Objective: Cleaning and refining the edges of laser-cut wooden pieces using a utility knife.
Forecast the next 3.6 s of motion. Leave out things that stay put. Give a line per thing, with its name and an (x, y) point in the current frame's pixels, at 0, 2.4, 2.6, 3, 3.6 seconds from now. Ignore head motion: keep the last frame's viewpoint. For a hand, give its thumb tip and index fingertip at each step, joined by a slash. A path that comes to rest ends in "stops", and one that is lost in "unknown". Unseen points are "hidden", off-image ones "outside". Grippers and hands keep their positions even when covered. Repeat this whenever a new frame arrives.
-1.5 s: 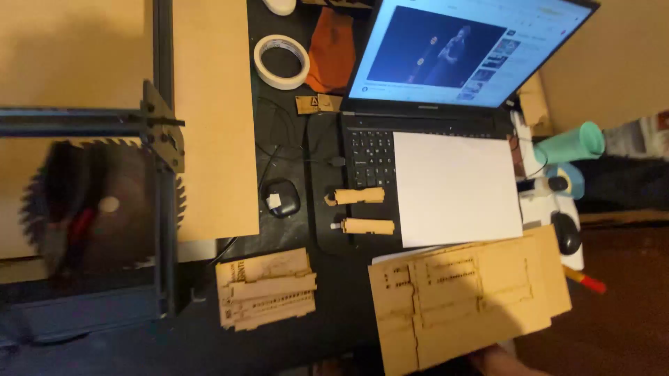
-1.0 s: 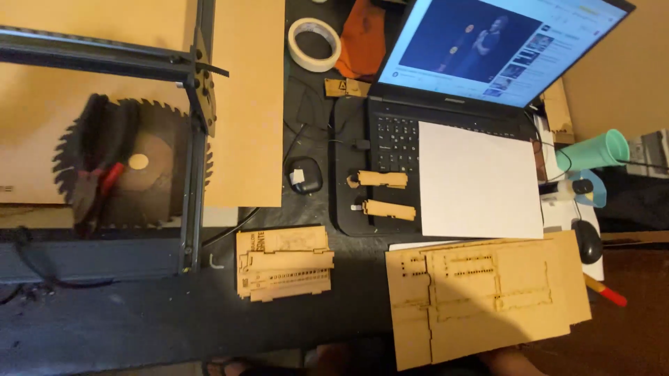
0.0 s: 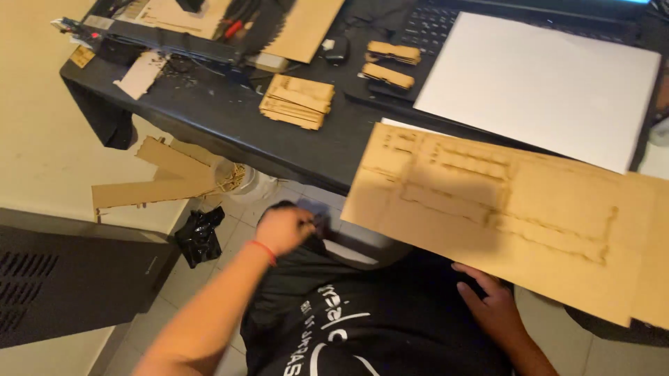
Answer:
large laser-marked wooden sheets: (512, 219) (439, 217) (454, 220) (471, 206) (495, 173)
left hand: (314, 227)/(315, 221) (293, 209)/(313, 202) (311, 208)/(331, 207) (340, 219)/(355, 231) (369, 219)/(383, 218)
right hand: (461, 286)/(456, 267) (496, 289)/(482, 267) (516, 294)/(501, 263) (530, 284)/(502, 259) (555, 261)/(535, 222)

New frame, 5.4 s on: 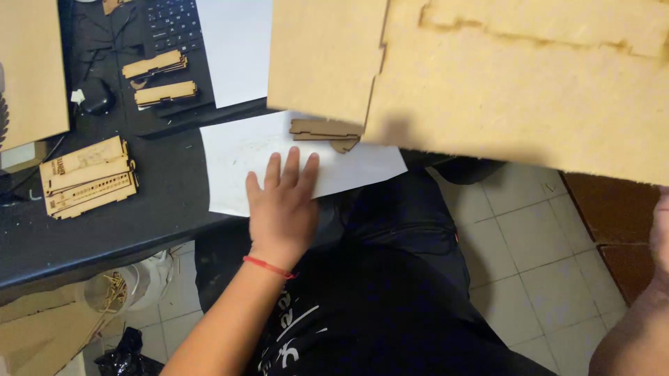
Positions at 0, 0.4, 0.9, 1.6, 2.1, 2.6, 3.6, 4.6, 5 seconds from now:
large laser-marked wooden sheets: hidden hidden hidden outside outside outside (100, 254) (95, 240) (95, 240)
stack of engraved wooden panels: (89, 178) (89, 178) (89, 178) (89, 178) (82, 195) (96, 201) (122, 193) (109, 187) (148, 196)
smudged white paper sheet: (298, 164) (307, 148) (309, 145) stops
narrow notched wooden strip with loop: (83, 176) (83, 176) (83, 176) (83, 176) hidden hidden hidden hidden (136, 168)
left hand: (305, 201)/(313, 155) (333, 180)/(330, 138) (275, 332)/(285, 267) outside outside outside (114, 282)/(106, 274) (142, 293)/(175, 283) (123, 307)/(130, 297)

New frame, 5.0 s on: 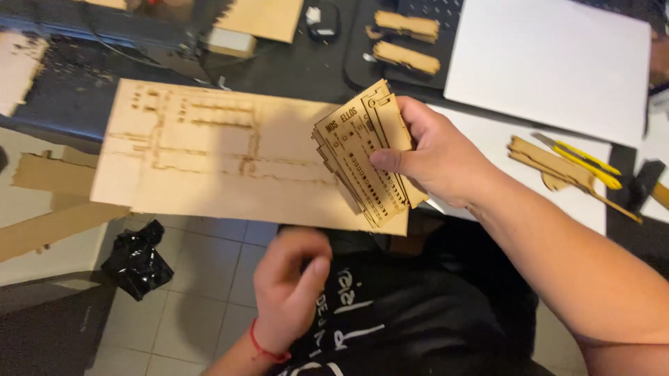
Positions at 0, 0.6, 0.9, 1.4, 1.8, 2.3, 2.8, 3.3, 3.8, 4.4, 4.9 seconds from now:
stack of engraved wooden panels: (368, 157) (371, 198) (356, 207) (354, 221) (346, 221) (342, 222) (321, 171) (333, 133) (353, 128) (349, 127) (360, 133)
narrow notched wooden strip with loop: (393, 131) (405, 150) (472, 108) (493, 55) (488, 62) (482, 65) (413, 99) (356, 122) (366, 114) (393, 116) (417, 117)
left hand: (323, 257)/(323, 248) (366, 219)/(371, 199) (351, 229)/(358, 214) (350, 250)/(351, 229) (341, 249)/(339, 224) (339, 250)/(334, 220) (321, 190)/(315, 167) (343, 146)/(344, 130) (323, 195)/(302, 157) (372, 175)/(383, 165) (374, 169)/(380, 165)
right hand: (369, 158)/(365, 115) (401, 171)/(383, 158) (463, 129)/(437, 98) (501, 70)/(478, 50) (491, 78)/(481, 55) (487, 80)/(479, 56) (419, 121)/(402, 89) (347, 156)/(348, 112) (369, 167)/(355, 95) (376, 178)/(369, 111) (649, 182)/(636, 166)

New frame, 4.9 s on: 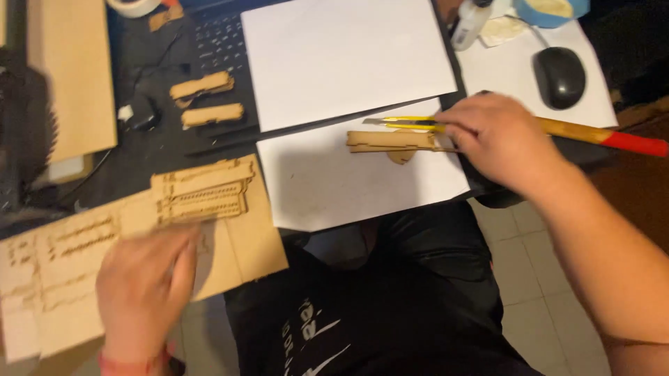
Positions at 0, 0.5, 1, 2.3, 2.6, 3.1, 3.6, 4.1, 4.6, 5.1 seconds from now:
yellow utility knife: (416, 123) (408, 119) (433, 118) (270, 236) (256, 249) (79, 356) outside (104, 336) (333, 237) (357, 244)
narrow notched wooden strip with loop: (212, 173) (214, 177) (214, 176) (239, 319) (231, 330) outside outside outside (321, 301) (341, 275)
left hand: (186, 240)/(198, 231) (186, 193)/(196, 181) (198, 194)/(196, 181) (218, 358)/(237, 316) outside/(230, 324) outside outside outside (295, 304)/(318, 310) (314, 277)/(340, 281)
right hand: (445, 131)/(432, 120) (419, 125)/(417, 119) (440, 132)/(437, 111) (222, 277)/(225, 260) (194, 296)/(200, 279) outside outside outside/(61, 367) (326, 291)/(323, 246) (350, 286)/(343, 248)

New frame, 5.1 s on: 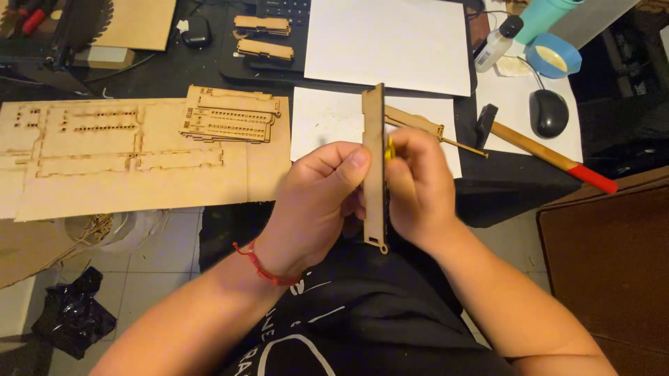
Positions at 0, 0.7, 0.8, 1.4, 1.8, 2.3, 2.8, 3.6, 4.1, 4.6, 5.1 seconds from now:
yellow utility knife: (390, 151) (370, 187) (381, 171) (384, 173) (400, 181) (392, 201) (395, 216) (412, 180) (444, 188) (404, 247) (470, 185)
narrow notched wooden strip with loop: (374, 167) (354, 153) (361, 159) (364, 154) (364, 158) (358, 154) (361, 154) (391, 201) (390, 194) (385, 183) (401, 163)
left hand: (361, 151)/(375, 167) (341, 141)/(356, 156) (347, 144)/(361, 163) (351, 142)/(365, 159) (351, 144)/(365, 162) (347, 140)/(358, 161) (347, 143)/(360, 164) (385, 185)/(389, 206) (382, 194)/(377, 202) (371, 180)/(371, 189) (384, 167)/(376, 173)
right hand: (388, 164)/(386, 140) (372, 198)/(368, 175) (380, 181)/(385, 162) (375, 181)/(390, 165) (388, 185)/(401, 176) (372, 202)/(383, 203) (384, 217)/(394, 210) (405, 188)/(414, 178) (453, 147)/(432, 120) (365, 233)/(376, 249) (429, 174)/(433, 148)

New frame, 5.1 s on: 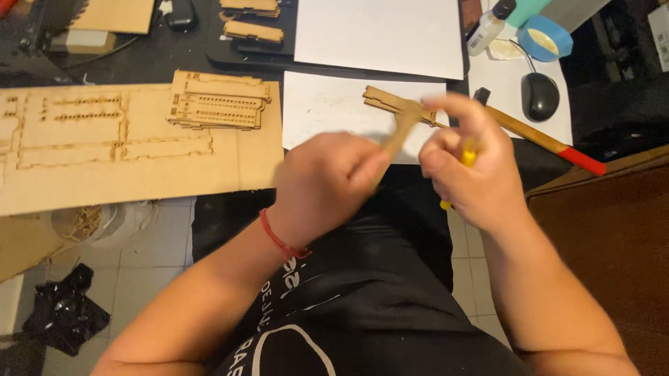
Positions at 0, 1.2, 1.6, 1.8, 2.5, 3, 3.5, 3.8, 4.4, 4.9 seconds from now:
yellow utility knife: (464, 165) (545, 162) (489, 199) (488, 179) (403, 21) (413, 25) (404, 9) (371, 89) (386, 129) (373, 122)
narrow notched wooden strip with loop: (395, 144) (440, 143) (406, 190) (396, 178) (350, 26) (350, 30) (347, 37) stops
narrow notched wooden strip with loop: (227, 88) (227, 88) (227, 88) (227, 88) (242, 86) (241, 92) (260, 83) (303, 101) (337, 108) (347, 109)
left hand: (378, 149)/(369, 155) (389, 163)/(382, 113) (385, 189)/(380, 196) (346, 175)/(353, 172) (229, 97)/(232, 82) (226, 92)/(230, 94) (245, 89)/(258, 79) (293, 110)/(305, 104) (340, 116)/(323, 102) (347, 119)/(327, 109)
right hand: (423, 154)/(427, 128) (500, 137)/(487, 127) (445, 186)/(438, 170) (442, 167)/(436, 157) (384, 23)/(379, 10) (394, 19)/(384, 16) (393, 19)/(381, 10) (346, 94)/(340, 69) (387, 136)/(371, 119) (376, 125)/(368, 130)

